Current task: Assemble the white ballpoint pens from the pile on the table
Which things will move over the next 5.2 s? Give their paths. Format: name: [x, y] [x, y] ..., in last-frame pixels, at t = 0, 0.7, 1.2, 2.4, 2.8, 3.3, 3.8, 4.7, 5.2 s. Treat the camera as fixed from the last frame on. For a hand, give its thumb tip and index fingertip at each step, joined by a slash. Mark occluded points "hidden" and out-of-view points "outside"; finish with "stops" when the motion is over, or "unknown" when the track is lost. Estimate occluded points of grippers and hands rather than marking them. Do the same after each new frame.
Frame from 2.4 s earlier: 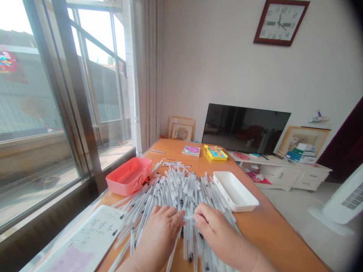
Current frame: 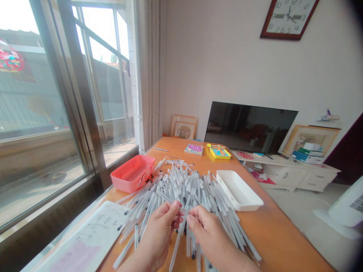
translucent white pen: [172, 204] [168, 203] [147, 194] hidden hidden hidden hidden hidden hidden
thin black pen refill: hidden [190, 216] [186, 204] hidden hidden hidden hidden hidden hidden
translucent white pen: hidden hidden hidden hidden hidden [194, 223] [181, 208] [175, 206] [156, 196]
left hand: [179, 202]/[181, 211] [174, 201]/[175, 206] [161, 192]/[162, 195] [183, 222]/[189, 219] [182, 214]/[187, 207] [174, 199]/[180, 195] [163, 192]/[164, 189] [175, 200]/[179, 204] [162, 191]/[163, 200]
right hand: [190, 219]/[191, 225] [199, 223]/[196, 218] [203, 213]/[202, 220] [218, 208]/[220, 215] [209, 203]/[211, 211] [193, 217]/[192, 228] [196, 211]/[187, 230] [188, 219]/[190, 233] [191, 216]/[193, 224]

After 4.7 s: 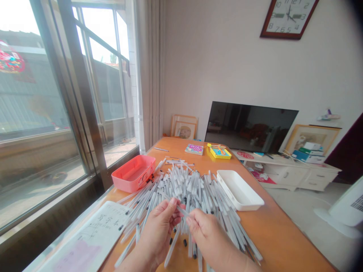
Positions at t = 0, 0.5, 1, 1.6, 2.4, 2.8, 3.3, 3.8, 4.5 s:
translucent white pen: [176, 206] [157, 196] hidden hidden hidden hidden hidden hidden hidden
translucent white pen: hidden hidden hidden [185, 199] [176, 202] [179, 202] [181, 206] stops
left hand: [176, 200]/[180, 204] [163, 191]/[164, 200] [185, 209]/[185, 209] [189, 214]/[185, 206] [180, 203]/[182, 204] [180, 202]/[182, 204] [181, 202]/[183, 206] [179, 201]/[181, 204] [179, 203]/[181, 208]
right hand: [189, 218]/[191, 232] [192, 216]/[194, 223] [203, 206]/[200, 212] [204, 202]/[206, 219] [194, 212]/[193, 218] [197, 204]/[192, 220] [196, 205]/[193, 220] [195, 206]/[194, 220] [192, 209]/[191, 218]

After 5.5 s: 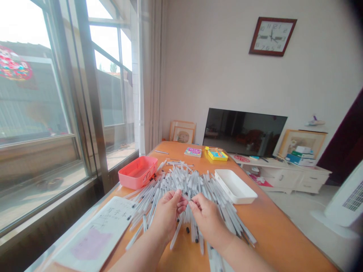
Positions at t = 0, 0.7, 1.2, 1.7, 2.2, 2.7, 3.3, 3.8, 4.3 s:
translucent white pen: [180, 196] [171, 193] [176, 194] [163, 184] hidden hidden hidden hidden hidden
translucent white pen: hidden hidden hidden hidden hidden hidden hidden [208, 186] [194, 190]
left hand: [183, 191]/[181, 197] [177, 186]/[174, 193] [179, 187]/[176, 194] [172, 185]/[170, 190] [184, 198]/[184, 192] [189, 193]/[189, 189] [189, 188]/[189, 187] [191, 186]/[190, 185] [189, 180]/[190, 179]
right hand: [192, 203]/[192, 207] [195, 204]/[193, 206] [195, 203]/[193, 206] [201, 200]/[204, 207] [214, 195]/[213, 201] [216, 195]/[215, 200] [211, 200]/[214, 203] [215, 194]/[215, 199] [201, 194]/[200, 201]

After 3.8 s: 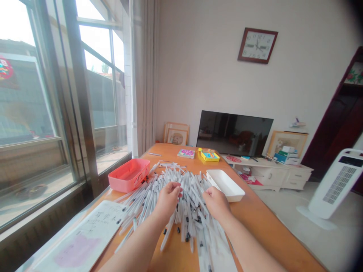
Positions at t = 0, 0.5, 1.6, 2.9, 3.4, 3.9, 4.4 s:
translucent white pen: [199, 186] [184, 190] [161, 176] hidden hidden hidden hidden
translucent white pen: hidden hidden hidden [189, 190] [182, 189] stops
left hand: [182, 187]/[181, 186] [179, 181]/[181, 180] [167, 174]/[166, 178] [185, 182]/[185, 181] [180, 182]/[181, 185] stops
right hand: [205, 194]/[205, 198] [191, 194]/[190, 201] [188, 200]/[189, 207] [197, 185]/[195, 195] [190, 194]/[191, 199] [190, 193]/[190, 197] [191, 192]/[190, 201]

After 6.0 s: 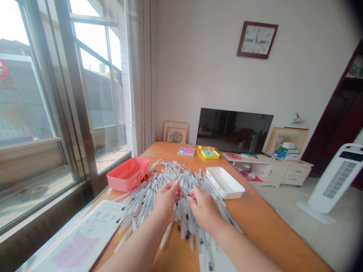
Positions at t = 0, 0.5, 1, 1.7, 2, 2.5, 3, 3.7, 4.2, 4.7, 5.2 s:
translucent white pen: [179, 188] [176, 186] [154, 175] hidden hidden hidden hidden hidden hidden hidden hidden
translucent white pen: hidden hidden hidden hidden hidden [189, 190] [180, 192] [175, 182] hidden hidden hidden
left hand: [180, 180]/[177, 189] [178, 180]/[175, 188] [164, 174]/[163, 180] [160, 187]/[158, 185] [165, 192]/[162, 185] [167, 178]/[166, 174] [177, 176]/[177, 177] [174, 173]/[174, 179] [182, 183]/[180, 185] [187, 189]/[188, 182] [183, 180]/[184, 181]
right hand: [191, 198]/[190, 198] [192, 199]/[190, 195] [202, 195]/[202, 199] [208, 190]/[206, 194] [205, 191]/[203, 195] [193, 192]/[191, 199] [185, 195]/[181, 206] [187, 200]/[189, 207] [196, 192]/[194, 193] [202, 181]/[200, 192] [197, 184]/[194, 196]

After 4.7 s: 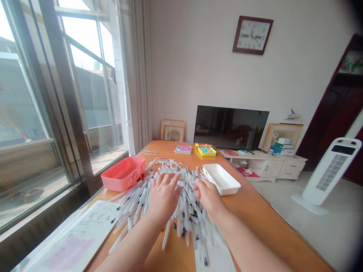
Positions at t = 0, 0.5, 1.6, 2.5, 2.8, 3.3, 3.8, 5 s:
translucent white pen: [190, 182] [183, 183] [180, 185] [178, 184] [177, 184] [171, 184] [147, 177] hidden
left hand: [182, 187]/[183, 179] [178, 178]/[179, 179] [175, 179]/[176, 182] [174, 179]/[175, 183] [175, 179]/[175, 184] [172, 177]/[169, 185] [157, 172]/[157, 177] [160, 193]/[157, 195]
right hand: [197, 178]/[195, 189] [191, 181]/[189, 194] [189, 184]/[187, 194] [186, 187]/[186, 192] [186, 190]/[186, 195] [190, 193]/[188, 188] [194, 192]/[194, 196] [181, 205]/[180, 198]

